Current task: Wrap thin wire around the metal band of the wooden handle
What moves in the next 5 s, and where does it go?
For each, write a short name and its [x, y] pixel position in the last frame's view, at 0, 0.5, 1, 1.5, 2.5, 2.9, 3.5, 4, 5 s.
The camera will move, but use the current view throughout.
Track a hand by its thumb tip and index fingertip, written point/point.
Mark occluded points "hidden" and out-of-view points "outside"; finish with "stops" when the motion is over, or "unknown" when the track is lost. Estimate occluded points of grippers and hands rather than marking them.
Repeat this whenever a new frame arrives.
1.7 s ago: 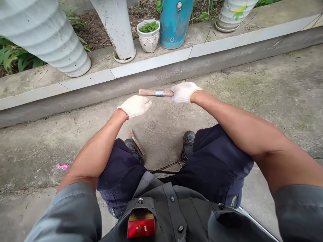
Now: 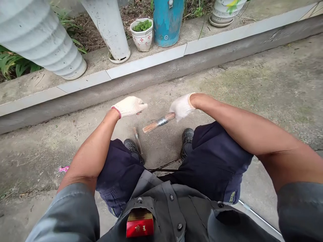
wooden handle with metal band: [161, 122] [154, 84] [162, 115] [158, 76] [158, 105] [160, 117] [156, 104] [159, 109] [156, 98]
thin metal wire: [149, 111] [150, 107] [150, 108] [147, 106] [148, 125] [152, 122] [149, 124] [154, 119] [156, 112]
left hand: [148, 106]/[139, 114] [150, 110]/[143, 119] [148, 104]/[139, 111] [144, 109]/[138, 115] [147, 113]/[141, 119] [153, 116]/[145, 121] [146, 110]/[142, 115] [155, 117]/[147, 122] [156, 114]/[148, 121]
right hand: [179, 122]/[180, 118] [163, 98]/[167, 96] [178, 115]/[178, 113] [165, 94]/[162, 92] [171, 117]/[172, 113] [175, 118]/[174, 115] [168, 120]/[164, 116] [173, 110]/[173, 108] [170, 103]/[174, 100]

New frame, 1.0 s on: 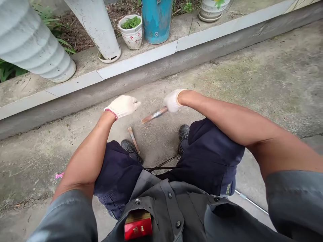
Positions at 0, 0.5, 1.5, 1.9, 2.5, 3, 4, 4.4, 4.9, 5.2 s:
wooden handle with metal band: [156, 114] [149, 75] [151, 104] [155, 116] [149, 104] [153, 108] [149, 97] [145, 95] [150, 97] [142, 87]
thin metal wire: [144, 108] [140, 105] [143, 125] [146, 122] [143, 124] [148, 119] [150, 111] [143, 110] [149, 113] [144, 111]
left hand: [141, 104]/[133, 112] [137, 110]/[132, 116] [141, 113]/[136, 119] [148, 116]/[139, 121] [139, 110]/[136, 115] [149, 116]/[141, 123] [150, 113]/[143, 121] [143, 110]/[138, 116] [150, 112]/[142, 119] [145, 113]/[140, 119]
right hand: [172, 114]/[172, 111] [157, 93]/[155, 91] [164, 116]/[166, 111] [169, 116]/[169, 113] [161, 119]/[157, 115] [167, 108]/[167, 106] [163, 102]/[167, 99] [155, 110]/[159, 107] [162, 103]/[167, 99] [153, 103]/[157, 101]

